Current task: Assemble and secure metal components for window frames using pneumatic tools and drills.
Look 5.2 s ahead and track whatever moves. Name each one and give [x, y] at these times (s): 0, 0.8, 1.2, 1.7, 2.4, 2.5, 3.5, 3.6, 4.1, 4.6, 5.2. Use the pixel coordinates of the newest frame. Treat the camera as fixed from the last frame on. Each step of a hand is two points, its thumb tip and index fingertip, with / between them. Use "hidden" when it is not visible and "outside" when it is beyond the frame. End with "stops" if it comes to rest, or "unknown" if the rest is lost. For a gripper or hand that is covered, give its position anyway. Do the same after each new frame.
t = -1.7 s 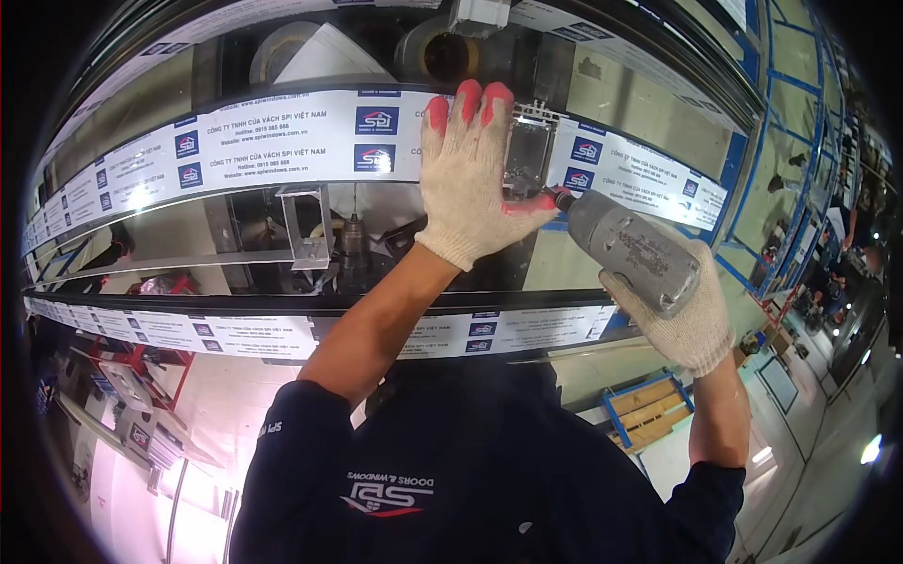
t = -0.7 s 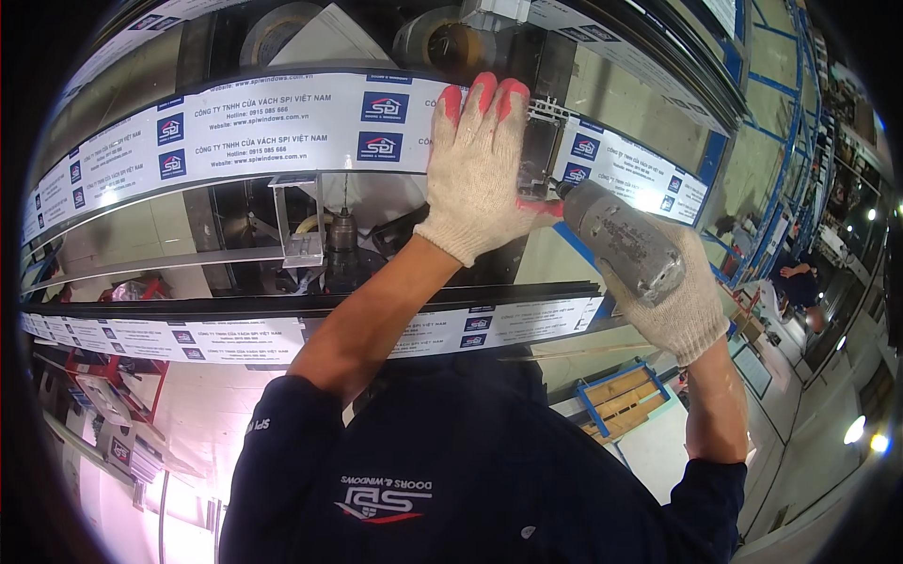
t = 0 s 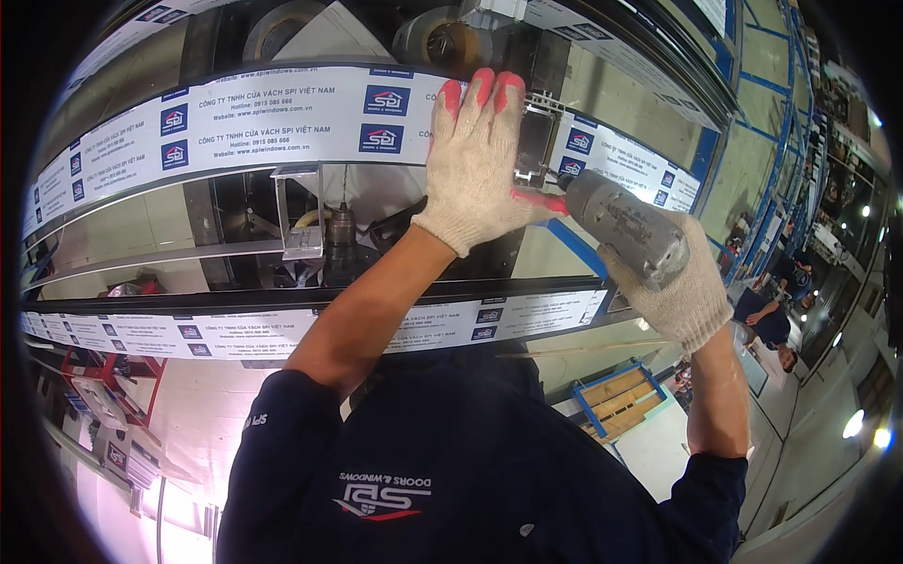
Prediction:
grey pneumatic screwdriver: [625, 226] [629, 221] [630, 214] [626, 210] [639, 211] [635, 212] [599, 187] [601, 186] [612, 185] [658, 234] [553, 306]
left hand: [557, 199]/[510, 80] [541, 177]/[554, 152] [532, 171]/[542, 138] [536, 170]/[539, 131] [504, 164]/[549, 122] [507, 170]/[552, 117] [515, 195]/[545, 73] [516, 196]/[546, 72] [515, 194]/[547, 71] [519, 194]/[546, 75] [533, 182]/[501, 81]
right hand: [601, 267]/[620, 224] [607, 262]/[628, 230] [606, 255]/[627, 224] [602, 254]/[625, 217] [606, 259]/[637, 224] [603, 258]/[633, 224] [576, 239]/[611, 198] [576, 236]/[611, 198] [582, 241]/[610, 198] [621, 289]/[644, 232] [545, 343]/[539, 314]

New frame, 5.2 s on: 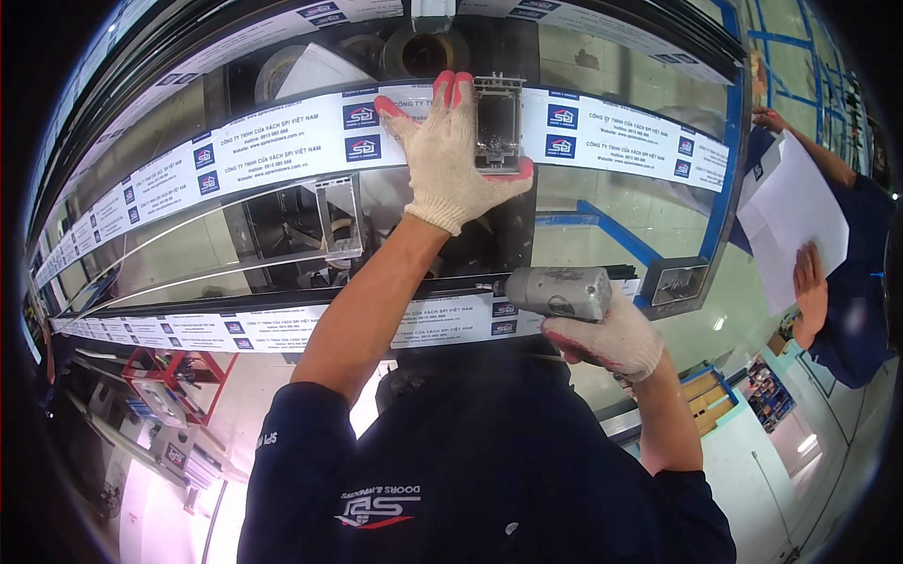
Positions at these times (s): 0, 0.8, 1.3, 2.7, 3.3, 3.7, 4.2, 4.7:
grey pneumatic screwdriver: [557, 292] [470, 222] [436, 181] [465, 171] stops
left hand: [526, 168]/[464, 76] [451, 132]/[449, 69] [452, 121]/[453, 66] [442, 131]/[459, 53] [455, 131]/[468, 59] [454, 125]/[469, 54] stops
right hand: [547, 331]/[546, 302] [477, 250]/[470, 256] [445, 189]/[440, 204] [514, 141]/[513, 133] [542, 149]/[552, 140] [564, 133]/[562, 130] [492, 138]/[511, 130] [502, 141]/[513, 136]

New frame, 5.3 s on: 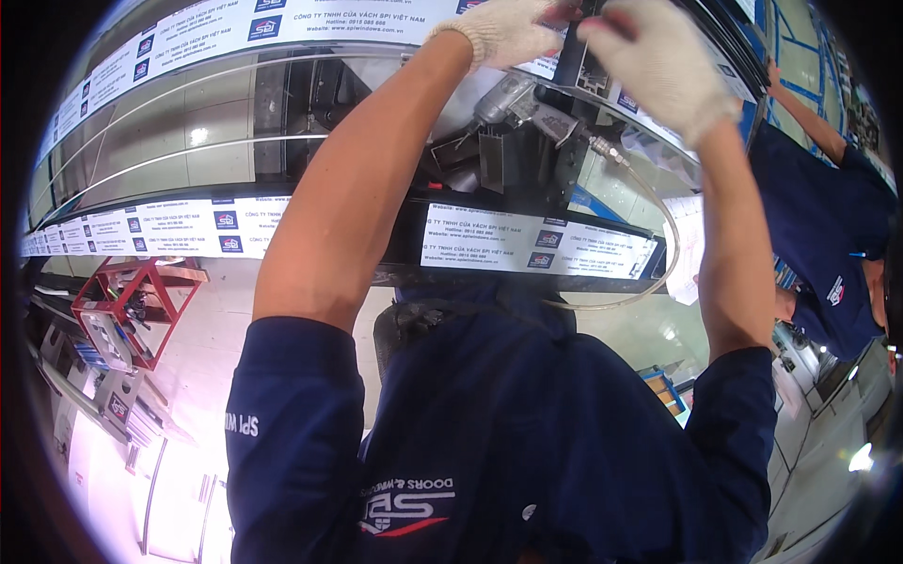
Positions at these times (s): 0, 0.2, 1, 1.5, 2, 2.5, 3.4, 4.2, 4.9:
left hand: [564, 34]/[579, 6] [556, 31]/outside [552, 17]/outside [555, 20]/outside [540, 82]/[578, 4] [544, 80]/outside [557, 88]/outside [532, 80]/outside [322, 335]/[333, 330]
right hand: [596, 32]/[611, 35] [693, 105]/[687, 104] [558, 151]/[539, 186] [437, 114]/[436, 105] [459, 154]/[469, 130] [611, 105]/[634, 65] [590, 85]/[623, 41] [624, 260]/[642, 247] [552, 304]/[553, 302]

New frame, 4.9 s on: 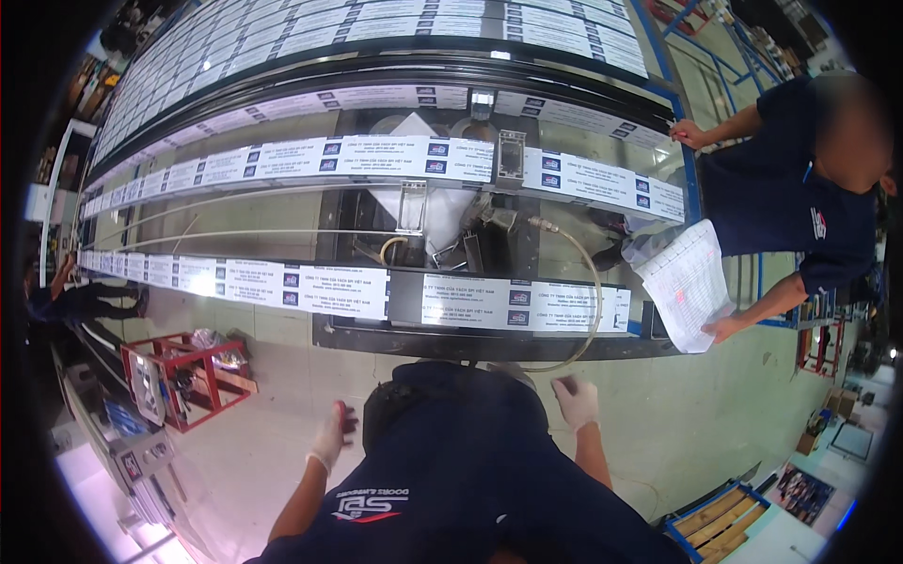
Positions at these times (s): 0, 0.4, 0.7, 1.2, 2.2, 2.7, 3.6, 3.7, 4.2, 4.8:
narrow black shim with taped end: hidden hidden hidden hidden [521, 332] [570, 221] [530, 176] [530, 177] [533, 185] [533, 187]
black shim stack with taped end: hidden hidden hidden hidden [488, 294] [486, 148] [508, 163] [509, 163] [512, 161] [517, 161]
left hand: [346, 405]/[358, 410] [371, 401]/[386, 392] [399, 386]/[402, 377] [416, 375]/[416, 388] [488, 308]/[491, 284] [498, 200]/[487, 131] [510, 201]/[512, 134] stops
right hand: [555, 383]/[558, 385] [546, 351]/[554, 348] [509, 349]/[511, 339] [466, 373]/[478, 353] [540, 323]/[537, 322] [582, 223]/[578, 215] [537, 184]/[527, 168] [537, 187]/[529, 171] [542, 190]/[542, 181] [538, 194]/[539, 183]

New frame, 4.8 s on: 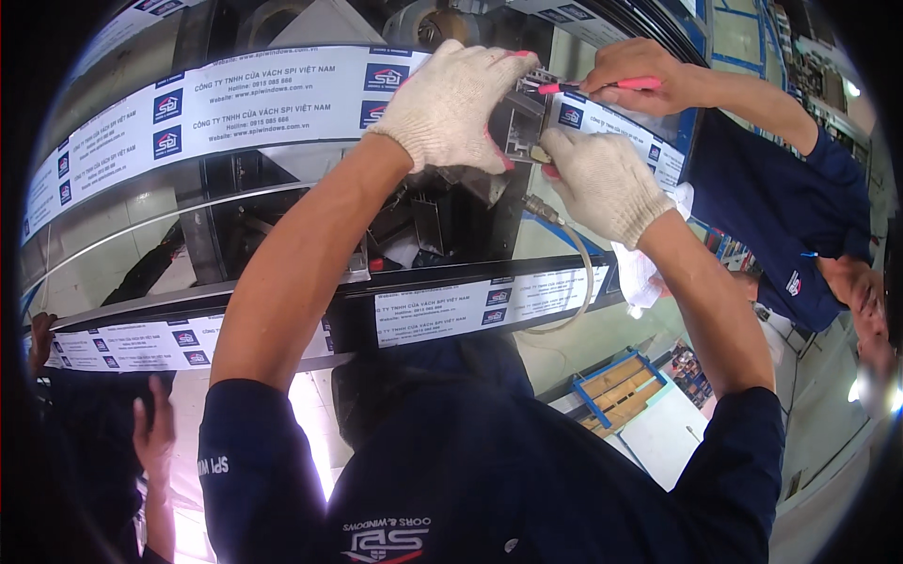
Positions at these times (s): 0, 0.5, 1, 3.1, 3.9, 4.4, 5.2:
narrow black shim with taped end: [543, 155] [527, 139] [553, 167] [520, 130] [536, 135] [531, 139] [520, 147]
left hand: [499, 159]/[528, 56] [487, 145]/[522, 46] [529, 201]/[554, 154] [469, 133]/[497, 52] [470, 128]/[478, 38] [470, 142]/[476, 51] [434, 144]/[448, 43]
right hand: [550, 169]/[555, 152] [537, 160]/[541, 132] [572, 219]/[581, 179] [542, 146]/[543, 134] [538, 143]/[543, 129] [588, 175]/[598, 85] [510, 184]/[500, 161]

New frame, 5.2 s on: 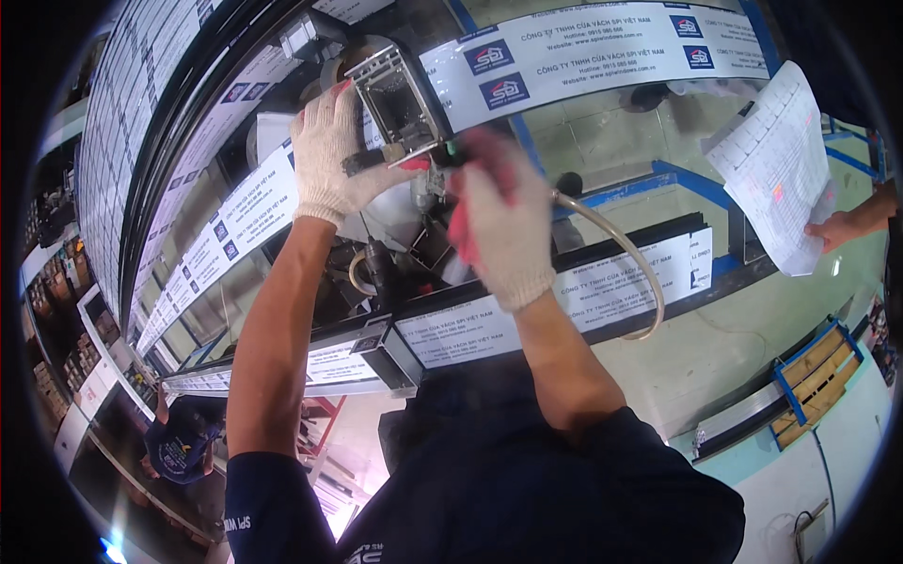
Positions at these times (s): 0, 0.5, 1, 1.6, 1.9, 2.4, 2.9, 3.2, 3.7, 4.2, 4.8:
left hand: [414, 165]/[353, 84] [408, 161]/[362, 80] [387, 182]/[384, 144] [366, 174]/[376, 163] [342, 181]/[372, 169] [369, 167]/[388, 158] [364, 166]/[390, 155] [369, 167]/[381, 139] [395, 168]/[334, 85] [376, 163]/[317, 118] [401, 156]/[348, 99]
right hand: [456, 179]/[449, 156] [476, 131]/[464, 41] [445, 121]/[422, 30] [455, 136]/[428, 46] [430, 130]/[426, 44] [459, 144]/[425, 70] [440, 101]/[432, 29] [451, 131]/[430, 62] [491, 107]/[431, 11] [521, 49]/outside [495, 89]/[474, 21]

